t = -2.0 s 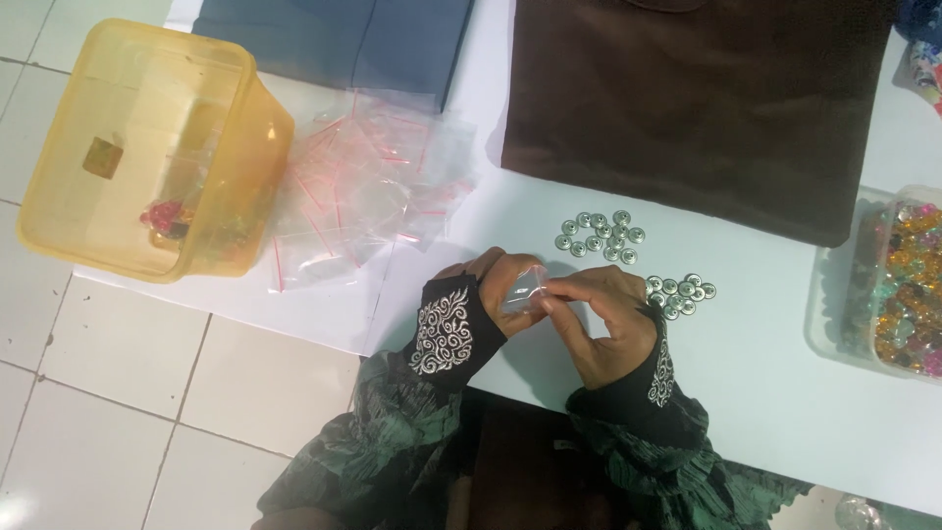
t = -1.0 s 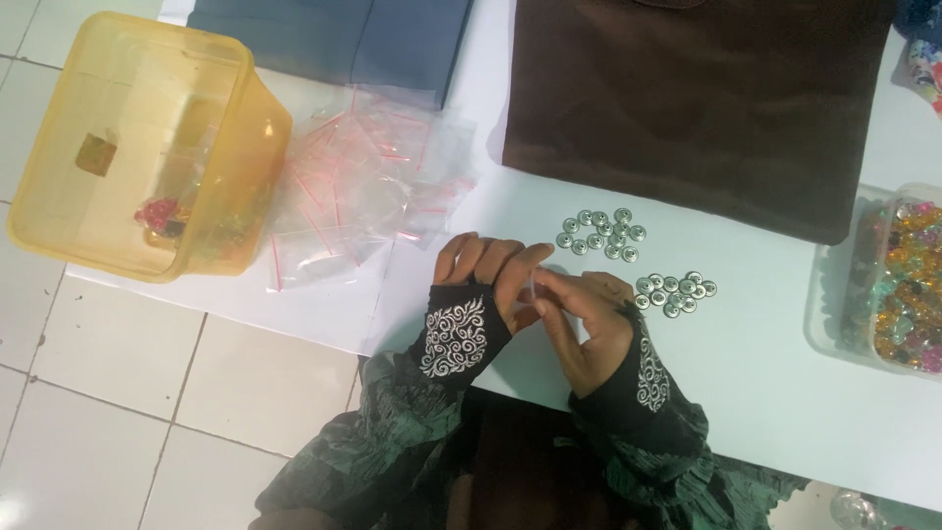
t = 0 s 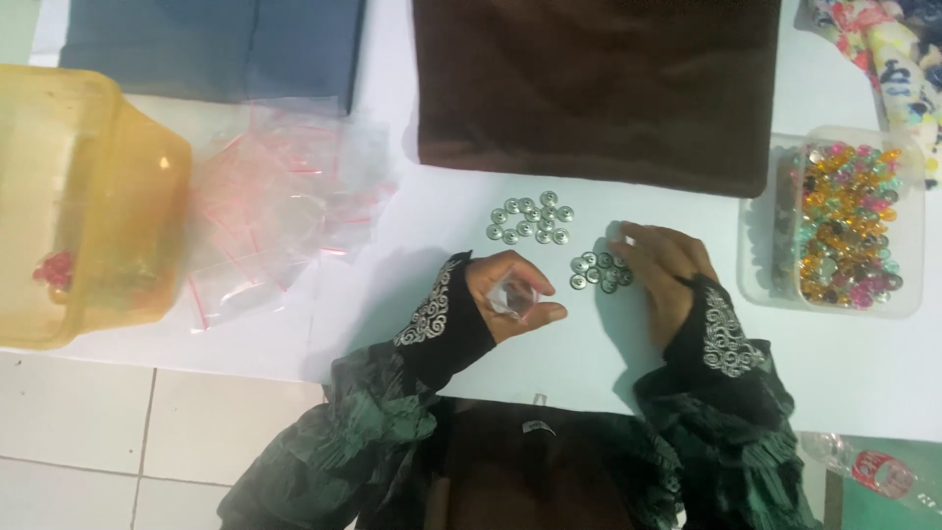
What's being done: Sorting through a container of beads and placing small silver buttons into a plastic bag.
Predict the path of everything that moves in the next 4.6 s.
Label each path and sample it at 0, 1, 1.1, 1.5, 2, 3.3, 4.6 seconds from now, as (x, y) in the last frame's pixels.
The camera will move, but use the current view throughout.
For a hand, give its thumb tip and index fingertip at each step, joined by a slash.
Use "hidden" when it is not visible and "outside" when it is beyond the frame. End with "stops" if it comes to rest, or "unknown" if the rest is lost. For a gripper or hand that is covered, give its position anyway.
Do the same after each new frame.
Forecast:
small clear zip bag: (511, 296) (567, 295) stops
left hand: (560, 314)/(550, 290) (608, 314)/(603, 296) (609, 314)/(604, 296) (594, 315)/(597, 303) (611, 310)/(607, 287) (609, 306)/(608, 292) (610, 317)/(608, 294)
right hand: (637, 268)/(617, 245) (688, 252)/(681, 252) (690, 248)/(681, 249) (618, 286)/(610, 293) (668, 269)/(654, 264) (624, 258)/(616, 265) (638, 259)/(636, 262)

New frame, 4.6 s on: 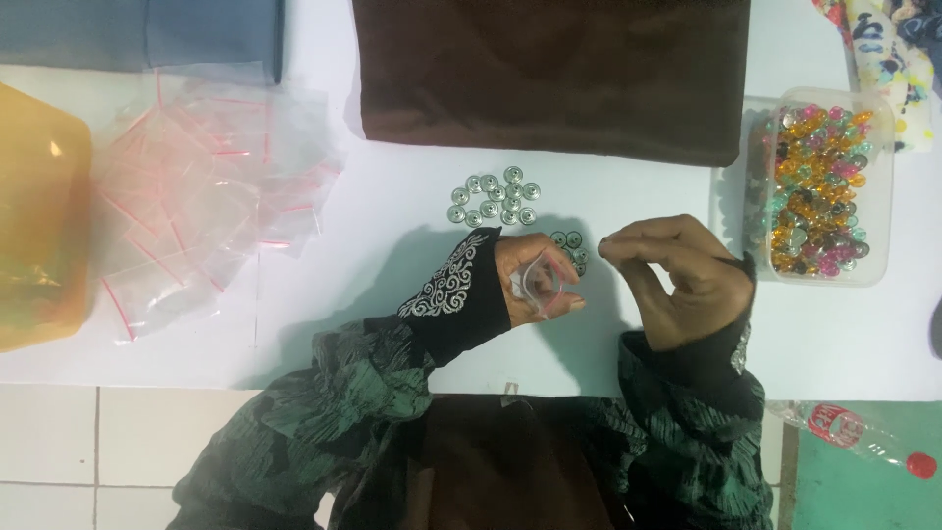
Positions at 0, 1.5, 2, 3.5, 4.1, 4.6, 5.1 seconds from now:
small clear zip bag: (537, 284) (464, 231) (522, 280) (505, 255) (513, 263) stops
small silver buttons: (570, 247) (570, 247) (570, 247) (570, 247) (570, 247) (594, 246) hidden
left hand: (577, 304)/(575, 280) (512, 246)/(523, 227) (568, 301)/(568, 278) (561, 273)/(562, 242) (566, 284)/(563, 254) (564, 281)/(563, 261) (562, 277)/(557, 252)
right hand: (604, 245)/(602, 249) (579, 263)/(579, 253) (608, 266)/(596, 261) (584, 247)/(568, 245) (585, 244)/(578, 239) (602, 234)/(595, 236) (583, 237)/(576, 235)

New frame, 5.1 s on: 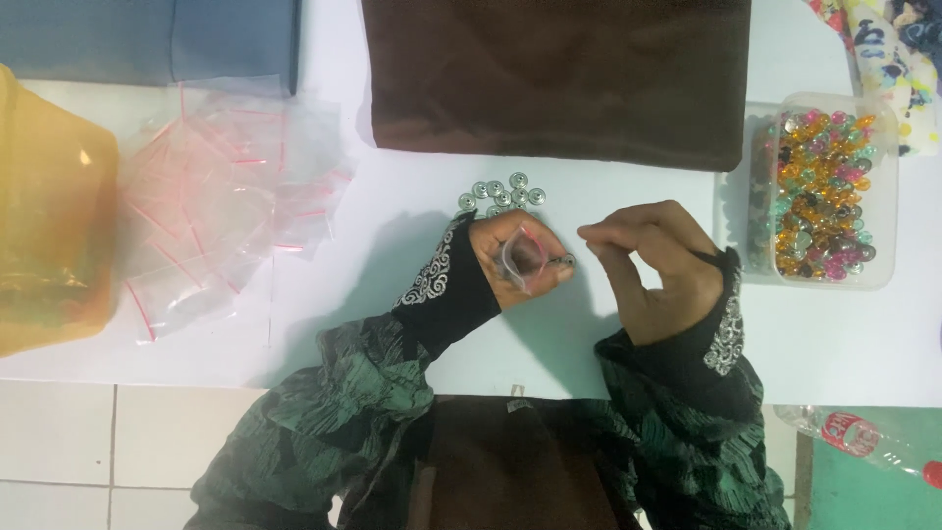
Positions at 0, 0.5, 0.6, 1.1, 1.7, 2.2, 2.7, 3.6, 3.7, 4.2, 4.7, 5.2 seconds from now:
small clear zip bag: (523, 259) (521, 257) (522, 256) (524, 262) (519, 255) (513, 251) (523, 244) outside outside (638, 10) (626, 20) (570, 101)
left hand: (567, 274)/(562, 251) (564, 268)/(561, 249) (565, 270)/(563, 251) (566, 273)/(564, 255) (562, 275)/(560, 256) (561, 257)/(553, 245) (555, 252)/(549, 244) (691, 109)/outside (699, 98)/outside outside outside (617, 10)/outside
right hand: (587, 234)/(579, 232) (581, 262)/(574, 250) (575, 260)/(570, 246) (598, 249)/(588, 250) (593, 234)/(586, 236) (575, 260)/(568, 265) (521, 271)/(539, 242) outside outside outside outside outside

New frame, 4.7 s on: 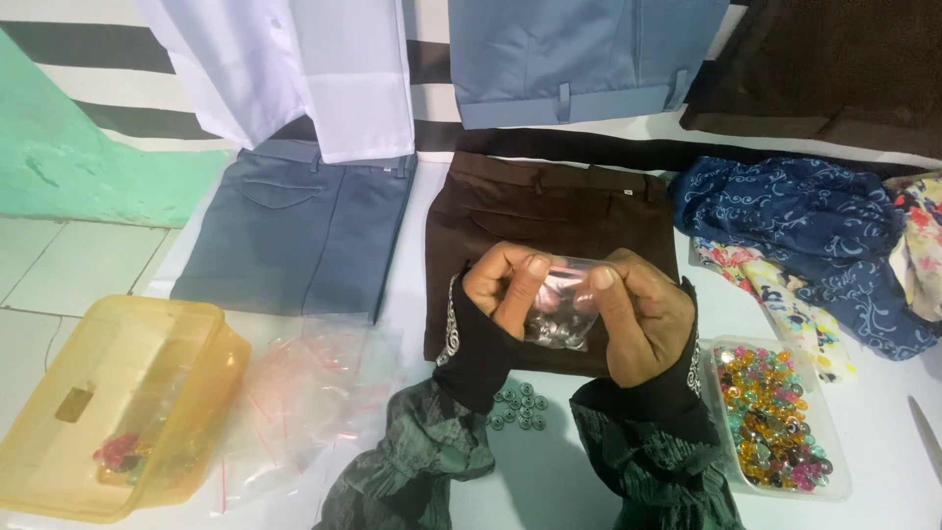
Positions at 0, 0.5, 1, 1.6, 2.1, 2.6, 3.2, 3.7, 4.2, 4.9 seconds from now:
small clear zip bag: (562, 305) (545, 334) (558, 325) (523, 364) (513, 367) (512, 379) (505, 386) (504, 382) (395, 438) (150, 415)
left hand: (543, 255)/(557, 268) (568, 290)/(575, 274) (553, 349)/(543, 329) (509, 388)/(507, 371) (510, 393)/(505, 377) (516, 402)/(506, 372) (502, 380)/(499, 377) (483, 385)/(493, 379) (379, 436)/(385, 424) (153, 409)/(151, 391)
right hand: (607, 272)/(576, 292) (569, 299)/(573, 294) (549, 325)/(562, 297) (510, 401)/(518, 376) (509, 398)/(517, 370) (516, 402)/(526, 372) (525, 386)/(521, 380) (511, 385)/(510, 385) (403, 403)/(407, 405) (153, 498)/(161, 487)

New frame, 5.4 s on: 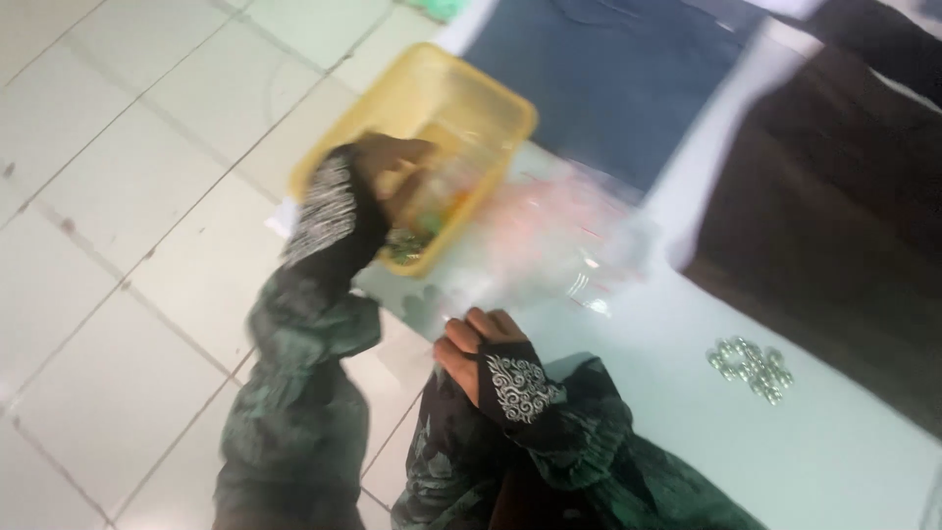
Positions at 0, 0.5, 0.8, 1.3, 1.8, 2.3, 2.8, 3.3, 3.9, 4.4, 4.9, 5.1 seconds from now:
small clear zip bag: hidden (681, 371) (789, 366) (808, 362) (788, 364) (777, 368) (759, 368) (735, 329) (747, 327) (741, 337) (751, 343) (744, 335)
left hand: (416, 174)/(432, 149) (683, 378)/(707, 348) (775, 367)/(782, 343) (787, 359)/(778, 351) (749, 365)/(746, 354) (760, 379)/(802, 351) (735, 380)/(785, 348) (746, 349)/(756, 335) (788, 349)/(784, 330) (774, 361)/(775, 344) (790, 365)/(784, 354) (782, 360)/(784, 342)
right hand: (437, 358)/(452, 353) (682, 377)/(692, 358) (799, 385)/(811, 368) (829, 375)/(856, 359) (827, 391)/(840, 381) (798, 401)/(801, 394) (764, 387)/(769, 376) (797, 385)/(801, 359) (764, 385)/(758, 374) (807, 372)/(792, 365) (858, 359)/(840, 346) (823, 400)/(821, 372)

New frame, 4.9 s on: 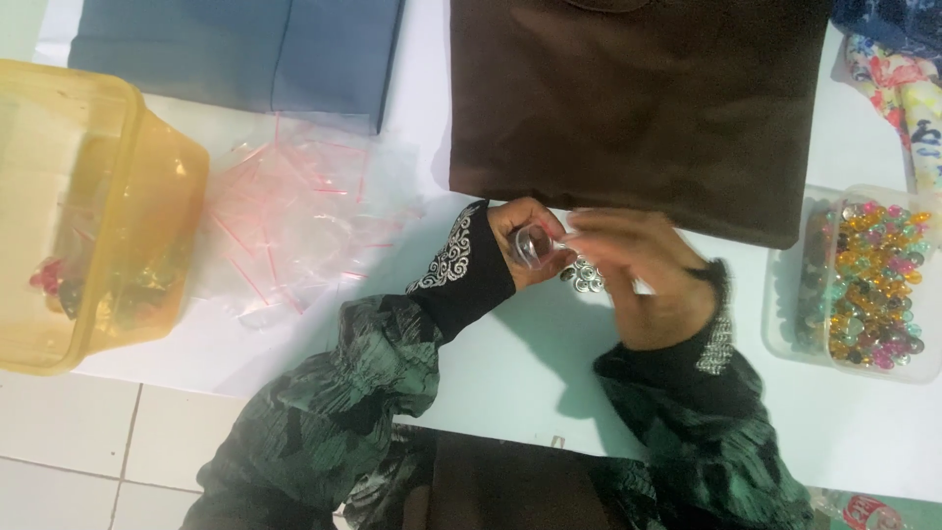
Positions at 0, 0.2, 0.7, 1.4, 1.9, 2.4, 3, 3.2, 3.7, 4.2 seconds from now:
small silver buttons: (584, 275) (584, 275) (585, 275) (544, 256) hidden hidden hidden hidden hidden hidden
left hand: (576, 253)/(567, 244) (567, 252)/(562, 231) (567, 255)/(562, 239) (561, 272)/(569, 247) (569, 264)/(562, 244) (571, 263)/(564, 245) (579, 270)/(573, 245) (574, 274)/(568, 252) stops
right hand: (584, 245)/(564, 238) (602, 284)/(590, 255) (599, 279)/(590, 271) (547, 263)/(544, 254) (594, 296)/(586, 282) (596, 283)/(587, 284) (582, 258)/(571, 249) (612, 295)/(608, 276) (612, 291)/(605, 281) (615, 278)/(603, 278)

